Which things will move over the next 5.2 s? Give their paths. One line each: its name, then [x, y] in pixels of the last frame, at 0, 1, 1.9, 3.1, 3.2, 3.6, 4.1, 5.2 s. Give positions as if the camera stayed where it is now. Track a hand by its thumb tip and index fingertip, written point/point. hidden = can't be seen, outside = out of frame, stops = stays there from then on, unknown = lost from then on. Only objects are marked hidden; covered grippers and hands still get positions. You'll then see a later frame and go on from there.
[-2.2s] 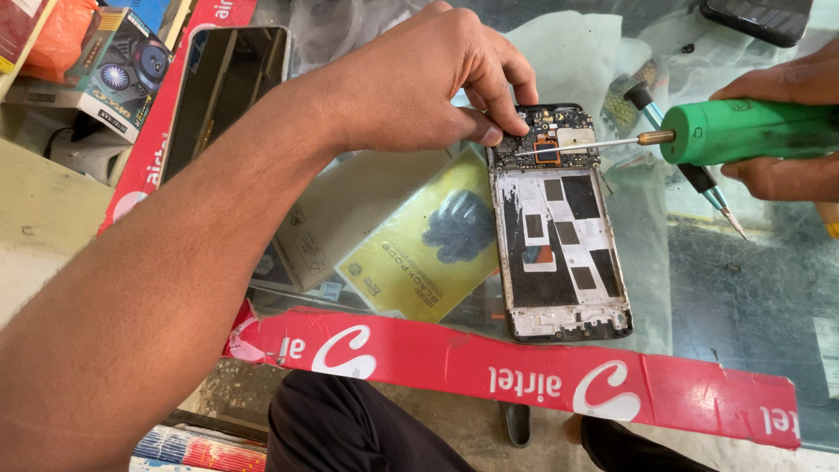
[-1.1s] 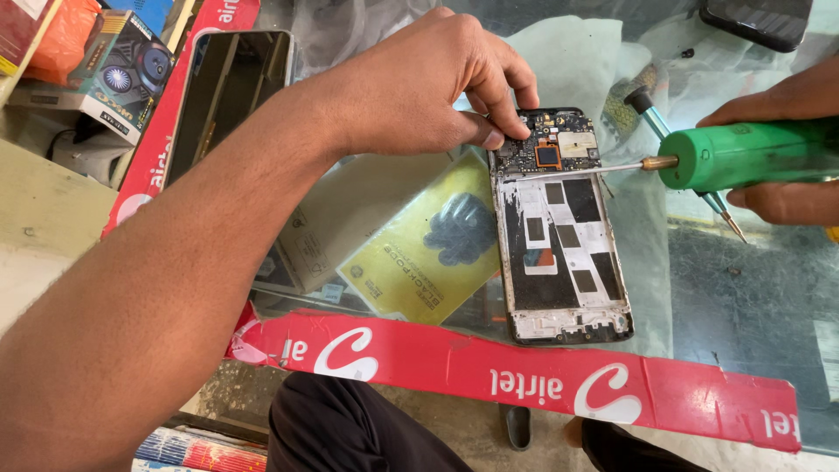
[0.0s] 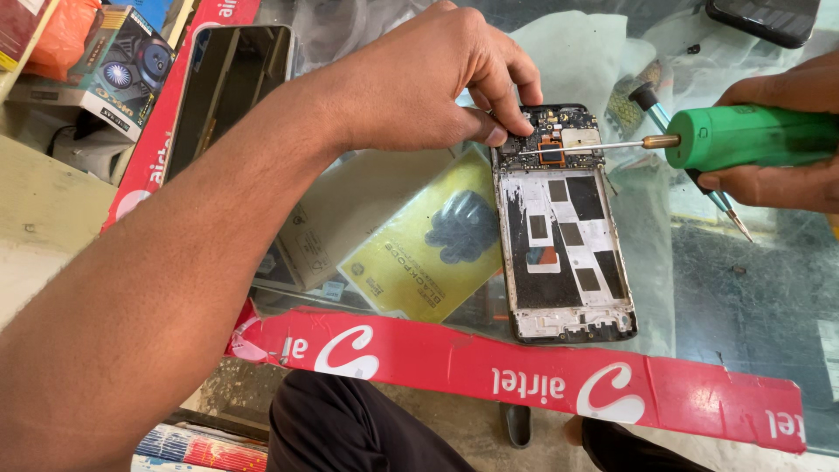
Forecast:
right hand: [705, 184]/[697, 126] [707, 189]/[702, 130] [703, 193]/[702, 138] [707, 190]/[706, 135] [705, 189]/[705, 133] [706, 193]/[706, 135] [712, 197]/[710, 137] [703, 200]/[692, 138]

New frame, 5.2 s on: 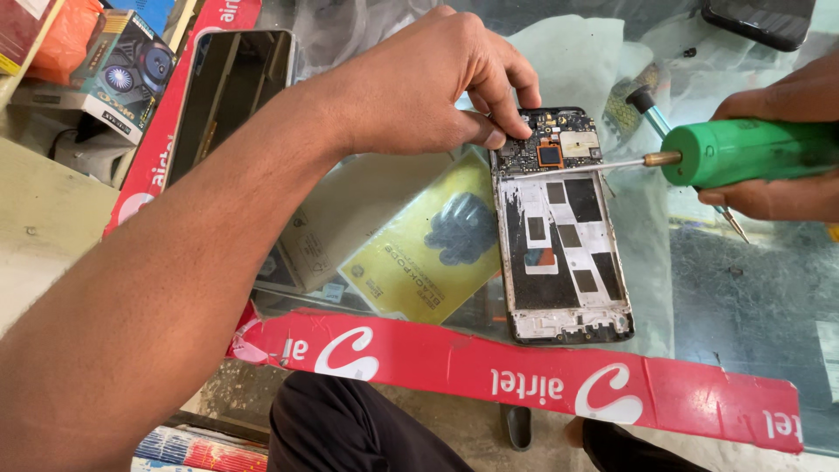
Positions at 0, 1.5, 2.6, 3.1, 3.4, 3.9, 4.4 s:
green handheld electric tool with thin metal rod: [734, 152] [733, 145] [723, 181] [774, 35] [837, 1] [794, 20] [772, 33]
left hand: [484, 147]/[528, 131] [486, 145]/[529, 134] [484, 144]/[526, 134] [489, 173]/[517, 145] [495, 173]/[522, 148] [503, 163]/[522, 147] [493, 170]/[524, 145]
right hand: [701, 202]/[690, 140] [711, 199]/[706, 140] [723, 222]/[694, 166] [735, 91]/[746, 22] [805, 23]/[780, 7] [768, 37]/[747, 26] [746, 55]/[726, 42]

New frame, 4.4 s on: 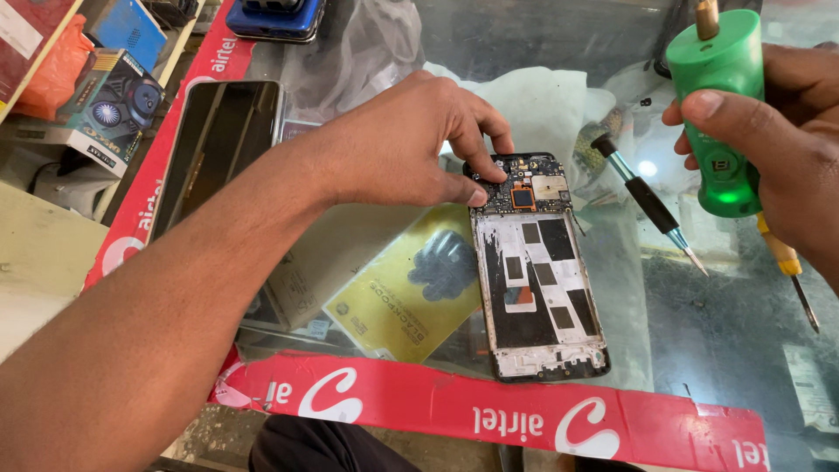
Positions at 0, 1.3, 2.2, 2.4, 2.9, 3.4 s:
green handheld electric tool with thin metal rod: [718, 84] [704, 93] [702, 95] [701, 96] [699, 97] [705, 93]
right hand: [697, 103]/[680, 89] [669, 120]/[674, 90] [667, 127]/[673, 88] [672, 128]/[674, 87] [666, 132]/[673, 87] [673, 125]/[677, 81]

